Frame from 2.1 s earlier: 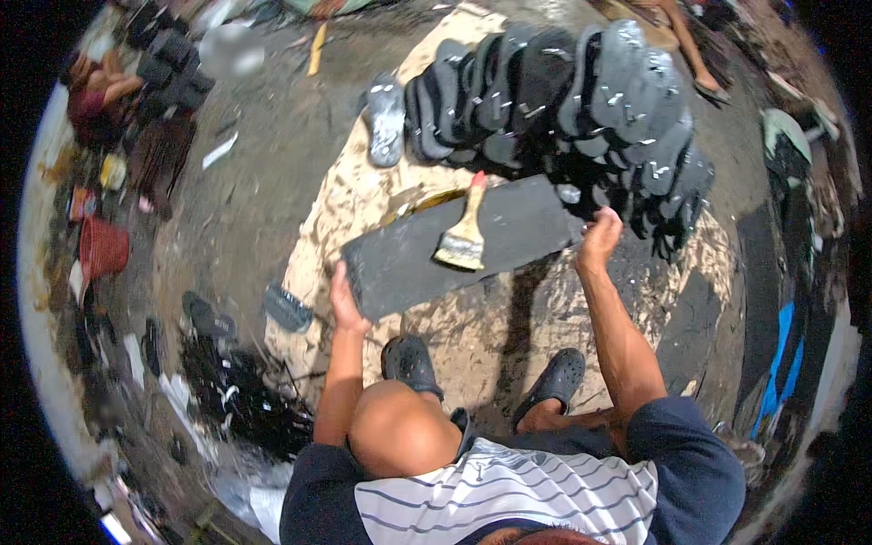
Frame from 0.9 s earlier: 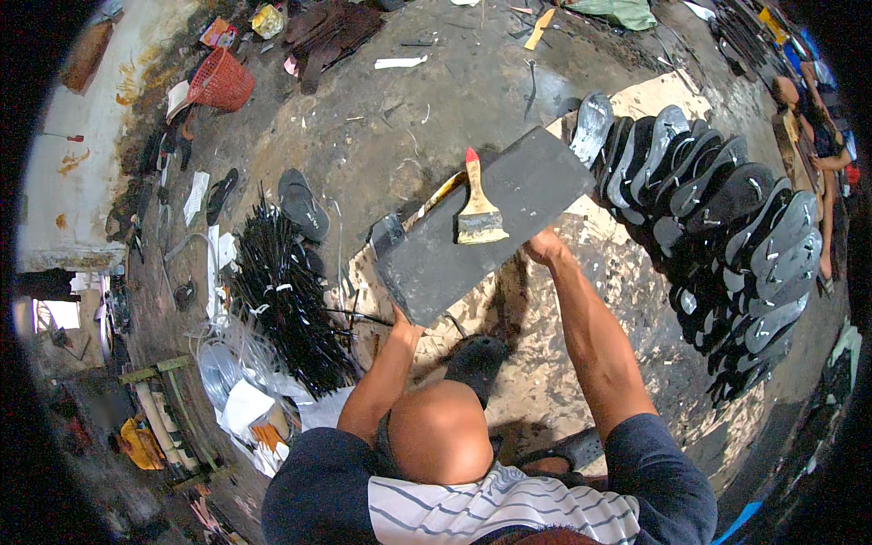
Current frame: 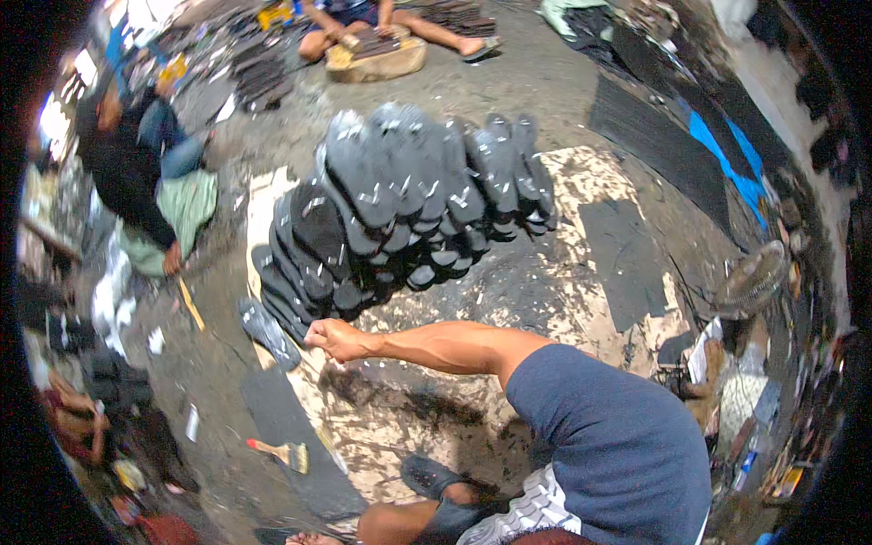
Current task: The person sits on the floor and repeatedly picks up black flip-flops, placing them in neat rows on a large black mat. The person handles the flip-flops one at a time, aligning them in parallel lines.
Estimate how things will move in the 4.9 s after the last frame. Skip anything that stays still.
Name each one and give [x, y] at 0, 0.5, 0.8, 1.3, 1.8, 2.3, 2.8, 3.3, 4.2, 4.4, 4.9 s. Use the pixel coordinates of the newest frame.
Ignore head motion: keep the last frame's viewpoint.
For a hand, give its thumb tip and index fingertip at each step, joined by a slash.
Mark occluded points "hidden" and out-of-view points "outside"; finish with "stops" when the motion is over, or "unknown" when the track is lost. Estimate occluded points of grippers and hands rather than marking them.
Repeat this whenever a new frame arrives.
large black rubber sheet: [661, 143] [661, 143] [661, 143] [661, 143] [661, 143] [661, 143] [661, 143] [676, 151] [762, 86] [769, 95] [746, 50]
right hand: [304, 340]/[317, 347] outside/[479, 49] unknown

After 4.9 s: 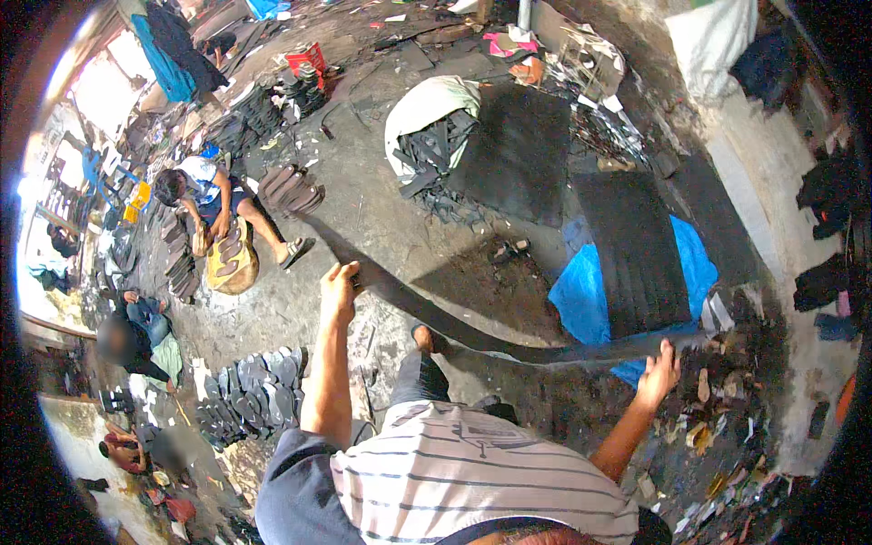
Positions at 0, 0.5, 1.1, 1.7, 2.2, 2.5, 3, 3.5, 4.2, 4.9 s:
large black rubber sheet: [490, 343] [390, 152] [383, 38] [393, 27] [408, 32] [421, 39] [430, 52] stops
left hand: [352, 264]/[356, 263] [250, 157]/[254, 156] [279, 29]/[282, 30] [352, 4]/[353, 4] [391, 49]/[393, 51] [394, 59]/[396, 61] [390, 72]/[387, 77] [375, 117]/[389, 137] [544, 258]/[574, 250] [687, 282]/[687, 314]
right hand: [668, 342]/[670, 344] [556, 81]/[568, 88] outside outside [439, 59]/[450, 60] [426, 125]/[437, 132] [373, 151]/[381, 159] [395, 149]/[408, 179] [570, 265]/[568, 282] [700, 305]/[698, 313]

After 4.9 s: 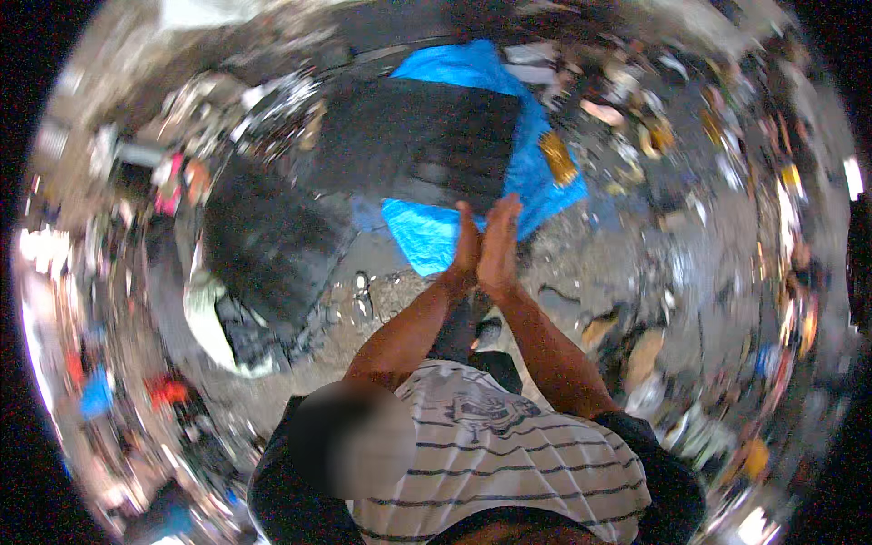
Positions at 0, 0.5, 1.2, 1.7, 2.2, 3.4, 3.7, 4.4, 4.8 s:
large black rubber sheet: [416, 140] [416, 140] [416, 140] [416, 140] [447, 159] [414, 181] [422, 235] [411, 343] [413, 387]
left hand: [454, 207]/[500, 208] [530, 161]/[539, 163] [533, 211]/[528, 218] [523, 230]/[527, 231] [497, 205]/[503, 213] [403, 261]/[418, 263] [397, 332]/[416, 332] [386, 428]/[398, 428] [369, 462]/[383, 448]
right hand: [494, 213]/[506, 195] [546, 136]/[567, 122] [550, 164]/[547, 159] [528, 134]/[529, 136] [516, 127]/[523, 131] [506, 96]/[506, 105] [508, 169]/[508, 178] [498, 342]/[501, 350] [484, 436]/[485, 441]

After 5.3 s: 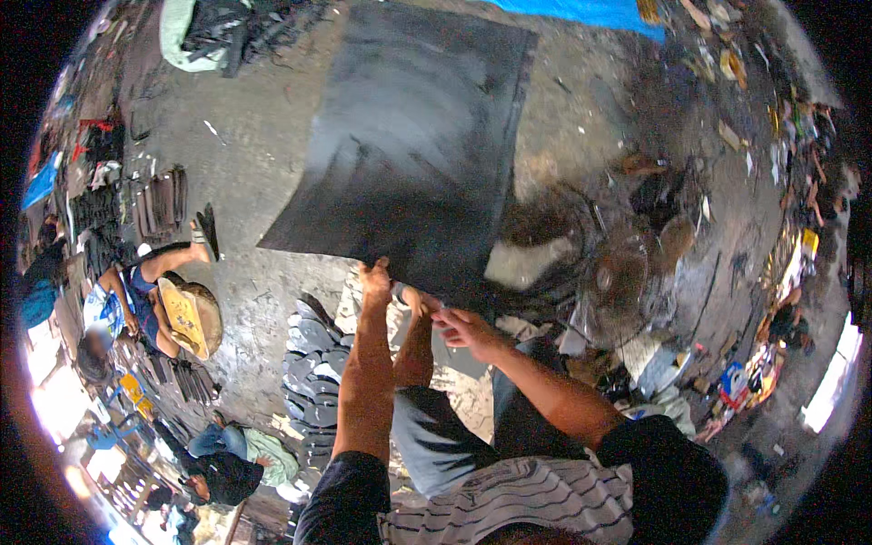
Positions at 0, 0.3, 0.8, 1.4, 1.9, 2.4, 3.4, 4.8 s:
large black rubber sheet: [416, 150] [397, 164] [399, 157] stops
electric fan with wire cage: [613, 270] [613, 270] [613, 270] [617, 277] [630, 262] [628, 262] hidden hidden
left hand: [385, 260]/[376, 254] [367, 285]/[355, 278] [412, 397]/[409, 390] [426, 411]/[422, 398] [428, 422]/[425, 409] [464, 426]/[456, 426] [545, 486]/[471, 477] outside
right hand: [446, 310]/[437, 317] [561, 342]/[554, 340] [658, 322]/[665, 317] [652, 285]/[644, 283] [664, 270]/[658, 273] [671, 275]/[672, 272] [527, 483]/[537, 473] outside

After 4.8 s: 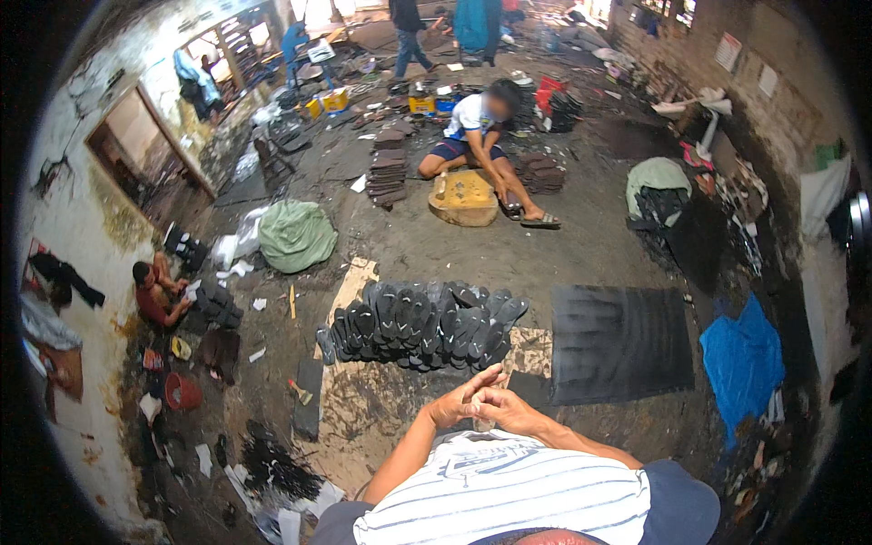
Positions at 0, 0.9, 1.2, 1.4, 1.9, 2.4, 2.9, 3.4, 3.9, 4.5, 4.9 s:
left hand: [474, 410]/[499, 366] [455, 361]/[457, 382] [469, 373]/[473, 385] [470, 381]/[483, 395] [475, 388]/[478, 396] [428, 350]/[437, 372] [380, 348]/[390, 347] [401, 341]/[411, 335] [441, 354]/[446, 365] [458, 375]/[451, 396] [465, 393]/[460, 408]
right hand: [475, 404]/[476, 411] [480, 380]/[478, 386] [474, 388]/[466, 382] [474, 393]/[467, 392] [473, 392]/[472, 398] [474, 371]/[470, 374] [427, 407]/[420, 379] [425, 392]/[424, 362] [457, 372]/[455, 357] [467, 382]/[460, 380] [473, 399]/[470, 397]

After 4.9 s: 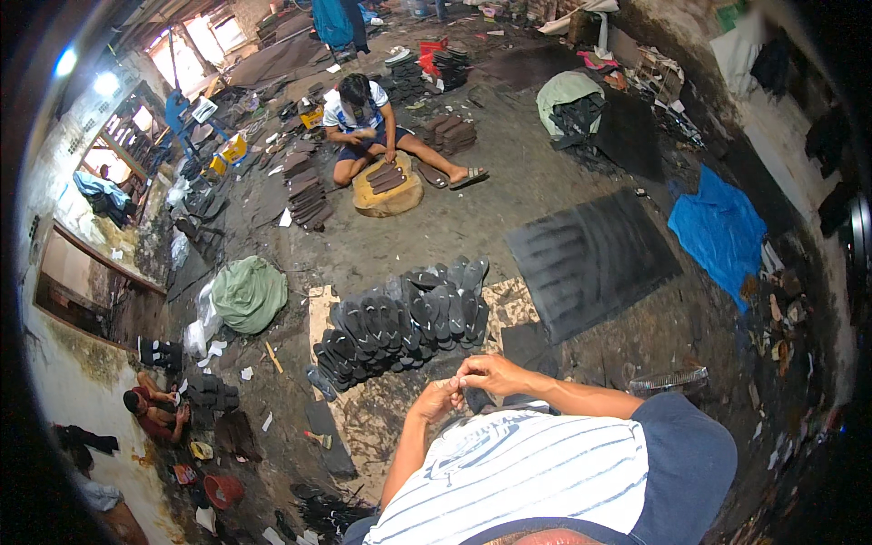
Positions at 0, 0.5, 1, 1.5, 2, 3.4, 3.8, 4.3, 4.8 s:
left hand: [455, 378]/[457, 393] [454, 374]/[458, 385] [423, 421]/[424, 422] [453, 391]/[454, 394] [573, 381]/[549, 415] [535, 312]/[531, 321] [516, 317]/[513, 325] stops
right hand: [464, 381]/[461, 380] [463, 376]/[465, 375] [559, 379]/[559, 380] [565, 387]/[563, 386] [603, 375]/[600, 375] [599, 299]/[607, 292] [635, 282]/[646, 281] [632, 281]/[641, 276] [624, 284]/[632, 278]

